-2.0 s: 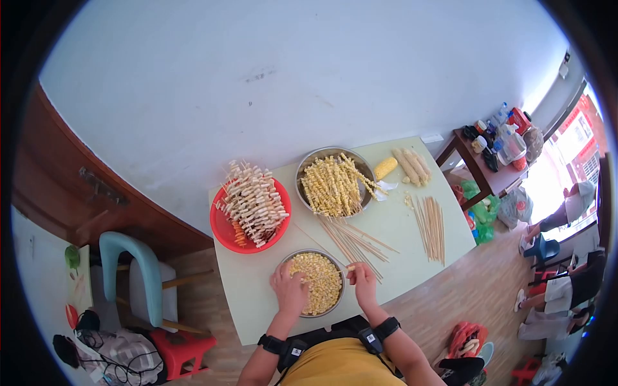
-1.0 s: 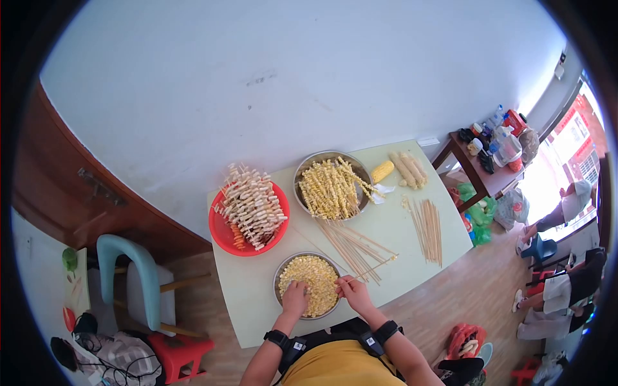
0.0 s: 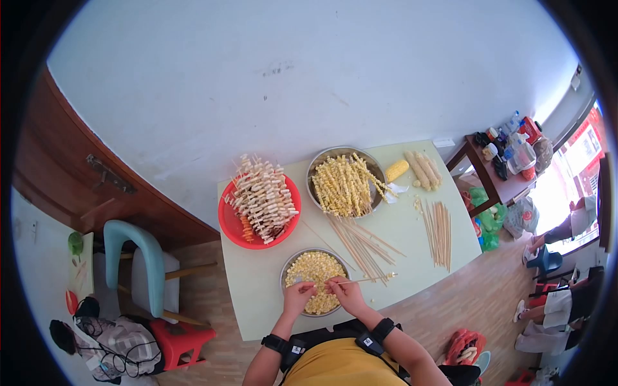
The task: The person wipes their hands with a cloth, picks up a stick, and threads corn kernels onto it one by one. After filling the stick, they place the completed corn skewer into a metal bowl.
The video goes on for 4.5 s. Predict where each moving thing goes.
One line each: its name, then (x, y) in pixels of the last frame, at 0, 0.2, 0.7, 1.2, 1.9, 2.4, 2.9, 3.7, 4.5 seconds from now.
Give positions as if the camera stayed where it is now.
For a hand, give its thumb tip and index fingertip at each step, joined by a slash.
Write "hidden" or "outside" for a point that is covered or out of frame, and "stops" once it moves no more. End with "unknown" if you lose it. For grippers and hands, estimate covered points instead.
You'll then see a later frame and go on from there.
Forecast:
wooden skewer with corn kernels: (362, 280) (360, 280) (347, 288) (320, 279) (331, 282) (352, 281) (375, 287) (351, 290) (342, 293)
left hand: (314, 290)/(313, 285) (315, 289)/(315, 284) (316, 287)/(316, 283) (291, 284)/(291, 280) (323, 285)/(321, 274) (312, 294)/(311, 289) (322, 298)/(320, 294) (305, 289)/(304, 287) (304, 289)/(303, 287)
right hand: (331, 285)/(328, 285) (332, 285)/(328, 285) (326, 289)/(322, 283) (359, 271)/(350, 262) (351, 272)/(337, 266) (337, 279)/(330, 285) (357, 281)/(351, 287) (333, 287)/(331, 292) (324, 291)/(327, 293)

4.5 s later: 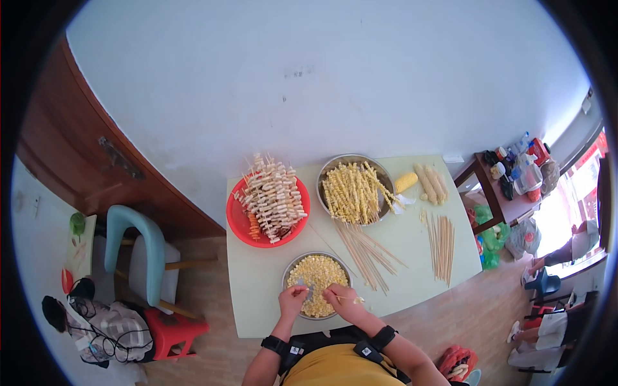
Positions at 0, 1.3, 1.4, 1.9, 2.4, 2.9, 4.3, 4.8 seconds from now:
wooden skewer with corn kernels: (344, 297) (332, 287) (330, 289) (338, 291) (345, 307) (353, 302) (368, 300) (364, 299)
left hand: (306, 292)/(305, 289) (296, 289)/(297, 283) (298, 289)/(298, 283) (336, 297)/(339, 287) (351, 320)/(355, 308) (307, 299)/(303, 288) (304, 288)/(308, 285) (301, 289)/(304, 279)
right hand: (327, 294)/(329, 296) (380, 275)/(355, 277) (371, 277)/(349, 281) (346, 281)/(328, 283) (334, 295)/(325, 287) (344, 286)/(334, 292) (352, 287)/(339, 295) (350, 286)/(338, 294)

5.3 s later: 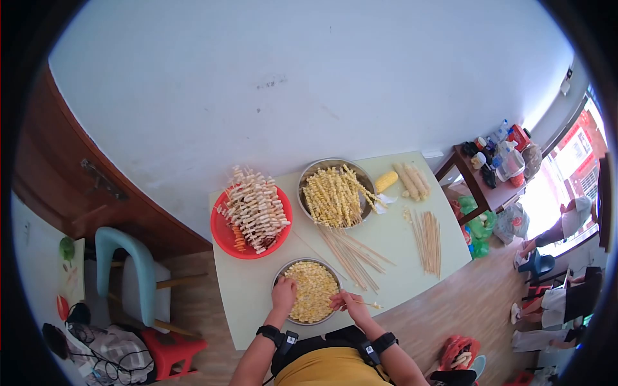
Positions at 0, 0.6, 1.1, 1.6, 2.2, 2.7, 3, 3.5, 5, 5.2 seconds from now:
wooden skewer with corn kernels: (359, 302) (341, 305) (342, 306) (342, 308) (321, 295) (318, 292) (322, 290) (337, 286) (346, 298) (337, 299)
left hand: (294, 288)/(294, 285) (290, 296)/(290, 291) (292, 296)/(292, 291) (295, 297)/(295, 292) (286, 291)/(287, 287) (292, 296)/(292, 290) (316, 297)/(319, 289) (280, 295)/(279, 286) (291, 297)/(290, 295) (290, 297)/(289, 292)
right hand: (343, 291)/(332, 300) (323, 295)/(313, 304) (325, 296)/(314, 306) (323, 297)/(315, 307) (320, 303)/(316, 291) (346, 280)/(327, 285) (332, 281)/(314, 283) (356, 270)/(333, 284) (321, 295)/(315, 298) (313, 296)/(308, 299)

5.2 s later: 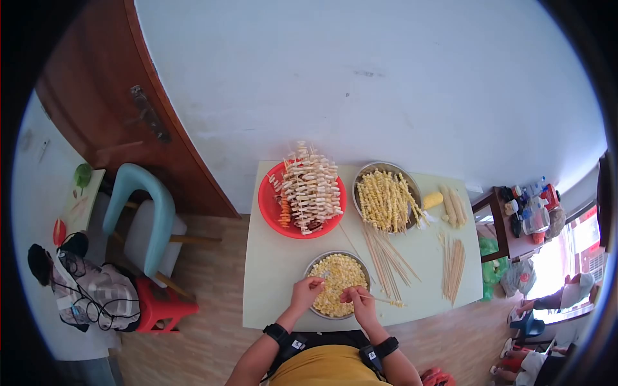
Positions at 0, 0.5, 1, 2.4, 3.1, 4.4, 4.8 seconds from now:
wooden skewer with corn kernels: (375, 298) (373, 296) (362, 300) (346, 302) (383, 315) (377, 311) (376, 312)
left hand: (322, 286)/(322, 281) (321, 285)/(320, 281) (319, 284)/(318, 280) (342, 306)/(345, 299) (339, 302)/(341, 294) (323, 294)/(324, 294) (324, 296)/(324, 294)
right hand: (352, 290)/(345, 292) (347, 288)/(341, 291) (341, 291)/(338, 294) (358, 296)/(343, 291) (369, 297)/(356, 302) (356, 297)/(347, 307) (355, 298)/(346, 308)

